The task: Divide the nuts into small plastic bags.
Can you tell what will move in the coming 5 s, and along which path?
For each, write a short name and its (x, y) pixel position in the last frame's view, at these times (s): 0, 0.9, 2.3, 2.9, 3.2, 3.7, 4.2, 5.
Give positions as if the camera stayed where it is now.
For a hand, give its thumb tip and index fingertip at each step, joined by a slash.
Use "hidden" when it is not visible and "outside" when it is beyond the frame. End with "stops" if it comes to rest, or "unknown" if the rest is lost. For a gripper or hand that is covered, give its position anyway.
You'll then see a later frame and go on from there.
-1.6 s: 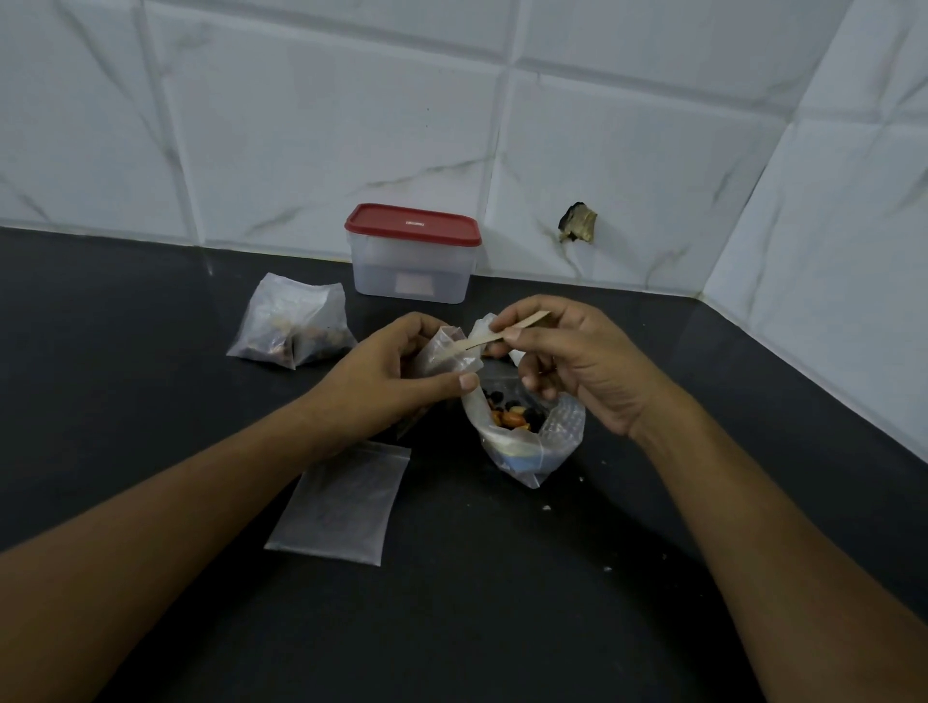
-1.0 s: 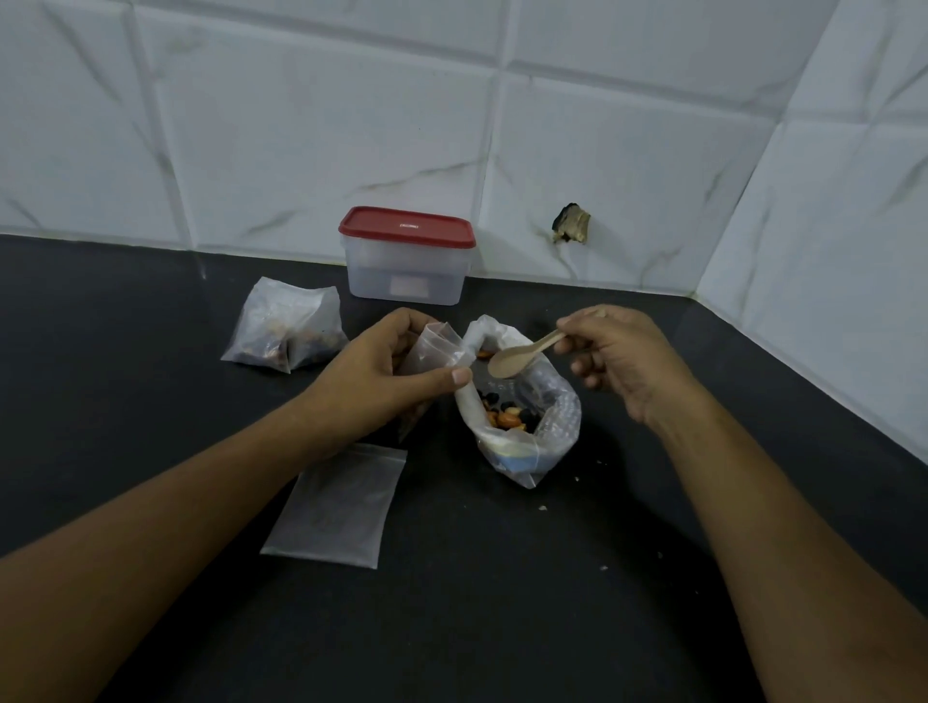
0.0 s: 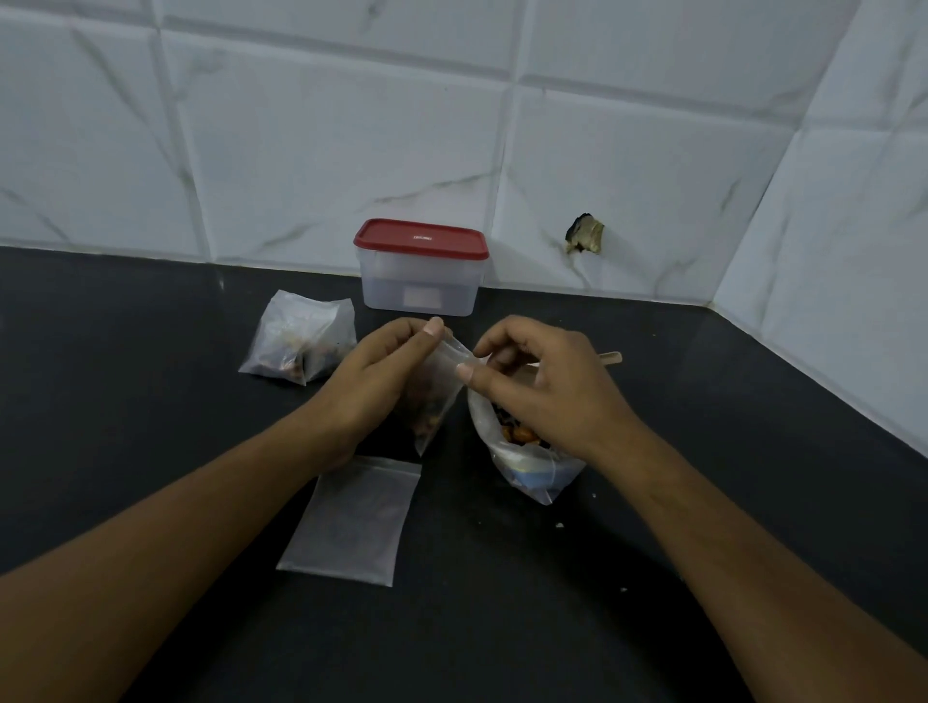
left hand: (436, 323)/(454, 334) (425, 334)/(424, 332) (432, 347)/(430, 344) stops
right hand: (463, 368)/(475, 357) (478, 354)/(480, 351) (475, 351)/(471, 352) (475, 352)/(472, 352) (469, 353)/(468, 351) (471, 353)/(472, 351) (468, 356)/(468, 352) (479, 349)/(477, 349)

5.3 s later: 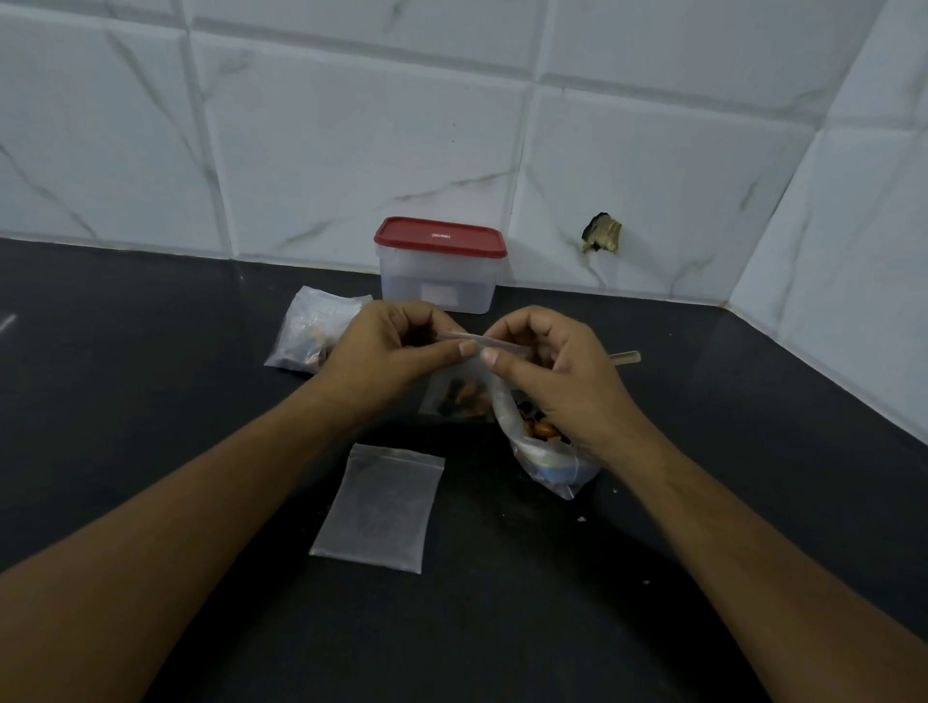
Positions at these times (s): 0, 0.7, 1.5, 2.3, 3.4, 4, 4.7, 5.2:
small clear zip bag: (463, 381) (461, 366) (464, 368) (419, 343) (354, 338) stops
small clear zip bag: (378, 507) (378, 507) (378, 507) (378, 507) (394, 491) (447, 364) (461, 350) (466, 349)
left hand: (464, 349)/(460, 351) (446, 331)/(440, 333) (454, 337)/(451, 334) (397, 300)/(402, 304) (344, 315)/(340, 301) (409, 264)/(398, 272) (473, 333)/(467, 357) (471, 339)/(469, 357)
right hand: (490, 354)/(487, 342) (507, 340)/(508, 339) (497, 342)/(501, 341) (503, 347)/(501, 348) (402, 439)/(406, 438) (493, 351)/(501, 332) (486, 359)/(479, 346) (488, 354)/(485, 354)

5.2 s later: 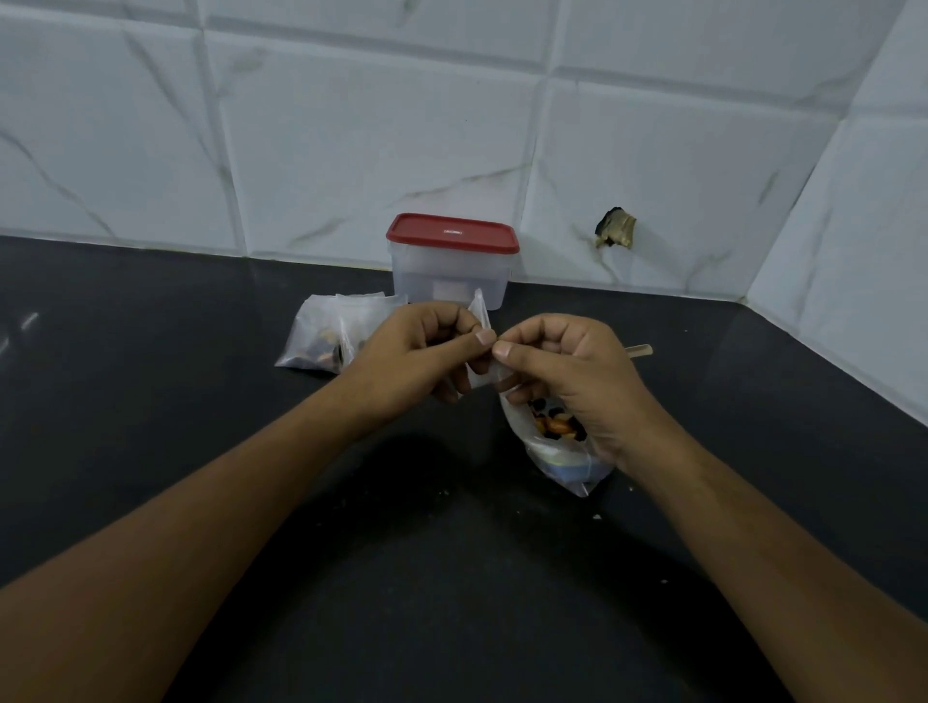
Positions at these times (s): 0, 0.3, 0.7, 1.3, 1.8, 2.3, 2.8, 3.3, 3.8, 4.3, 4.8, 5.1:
small wooden spoon: (638, 351) (638, 351) (638, 351) (638, 351) (638, 351) (638, 351) (574, 364) (605, 355) (589, 382) (587, 371) (571, 340) (544, 336)
small clear zip bag: (480, 345) (486, 344) (491, 347) (495, 365) (479, 358) (473, 361) (471, 371) (476, 389) (481, 398) (479, 384) (486, 381) (488, 379)
left hand: (485, 335)/(483, 354) (483, 336)/(479, 355) (482, 352)/(479, 370) (497, 351)/(493, 362) (517, 394)/(505, 313) (515, 391)/(490, 328) (528, 374)/(496, 351) (528, 386)/(518, 370) (529, 390)/(528, 387) (529, 385)/(520, 365) (532, 395)/(521, 356) (532, 395)/(519, 357)
right hand: (502, 350)/(499, 350) (500, 344)/(500, 355) (521, 359)/(520, 348) (518, 356)/(504, 351) (508, 355)/(491, 350) (574, 303)/(577, 295) (604, 330)/(616, 346) (626, 294)/(611, 320) (598, 338)/(587, 362) (619, 327)/(605, 345) (614, 302)/(596, 319) (557, 311)/(550, 319)

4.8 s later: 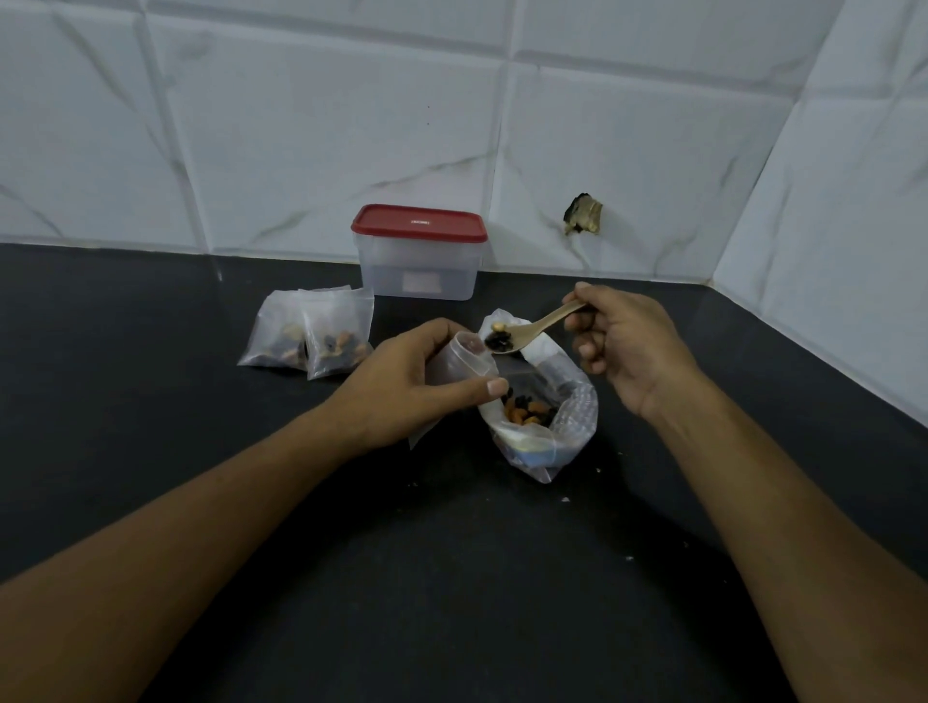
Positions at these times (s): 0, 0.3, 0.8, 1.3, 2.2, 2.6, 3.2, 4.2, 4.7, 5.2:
small wooden spoon: (536, 326) (506, 323) (494, 325) (532, 316) (537, 350) (545, 365) (541, 369) (521, 332) (500, 325) (550, 313)
right hand: (578, 287)/(561, 305) (520, 298)/(514, 306) (516, 327)/(507, 313) (564, 281)/(555, 295) (556, 307)/(550, 326) (554, 322)/(554, 343) (554, 332)/(550, 352) (551, 292)/(544, 312) (518, 321)/(504, 315) (581, 272)/(568, 289)

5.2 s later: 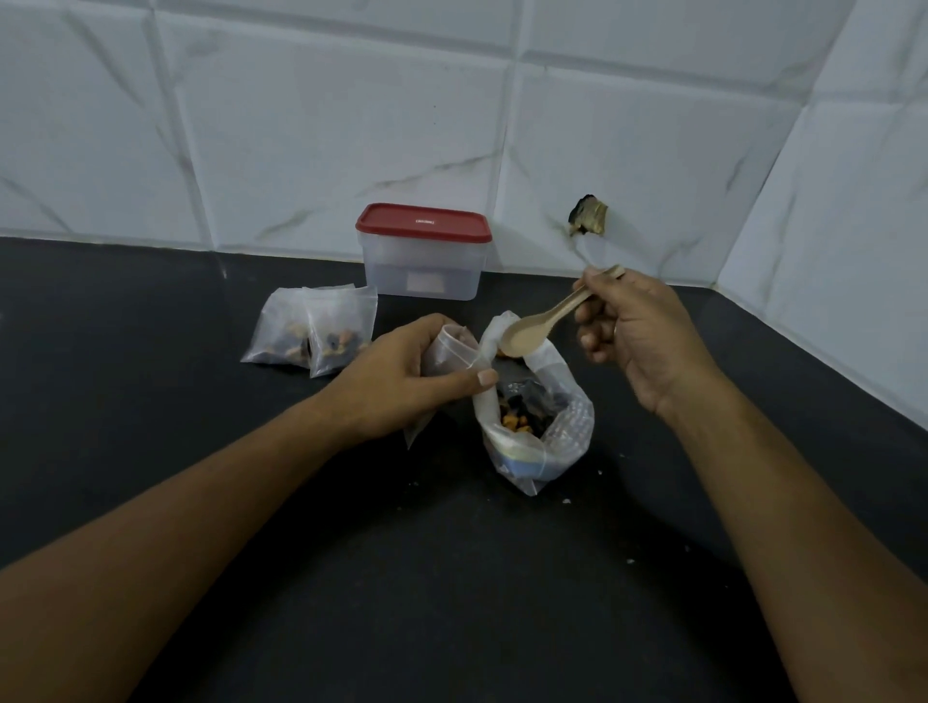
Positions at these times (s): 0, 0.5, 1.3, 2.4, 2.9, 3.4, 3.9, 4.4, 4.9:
small wooden spoon: (554, 315) (548, 359) (546, 371) (490, 330) (511, 312) (550, 335) (535, 359) (541, 376) (536, 376)
small clear zip bag: (445, 367) (439, 388) (444, 386) (444, 364) stops
left hand: (492, 374)/(481, 346) (485, 388)/(489, 374) (489, 390)/(493, 370) (491, 371)/(479, 346) (493, 373)/(481, 337) (484, 386)/(478, 357) stops
right hand: (586, 273)/(572, 291) (556, 303)/(551, 329) (559, 330)/(556, 351) (512, 316)/(496, 318) (550, 286)/(538, 292) (571, 289)/(564, 309) (550, 318)/(542, 332) (547, 331)/(546, 349) (542, 337)/(538, 358)

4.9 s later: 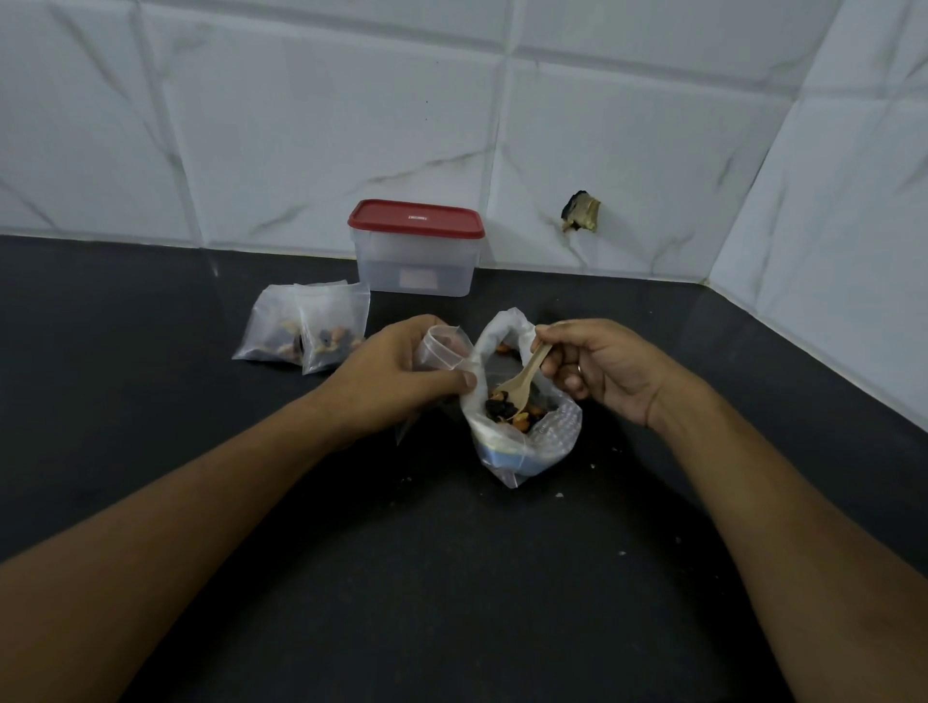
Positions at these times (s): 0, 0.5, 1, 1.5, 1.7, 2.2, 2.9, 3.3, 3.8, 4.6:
small wooden spoon: (529, 371) (540, 354) (522, 316) (486, 329) (489, 331) (535, 356) (503, 392) stops
small clear zip bag: (439, 359) (439, 357) (444, 359) (442, 359) (444, 359) (427, 375) (425, 378) (431, 377) (406, 350) (408, 308)
left hand: (473, 377)/(471, 349) (479, 372)/(473, 346) (490, 379)/(476, 348) (490, 377)/(472, 348) (490, 374)/(472, 348) (475, 335)/(470, 337) (450, 303)/(434, 338) (451, 301)/(443, 318) (426, 327)/(428, 314) (411, 283)/(416, 280)
right hand: (535, 332)/(531, 353) (555, 319)/(554, 337) (554, 282)/(544, 298) (505, 322)/(492, 317) (515, 326)/(499, 319) (563, 323)/(559, 333) (454, 324)/(465, 313) (458, 343)/(462, 317) (463, 322)/(471, 301) (453, 346)/(456, 332)

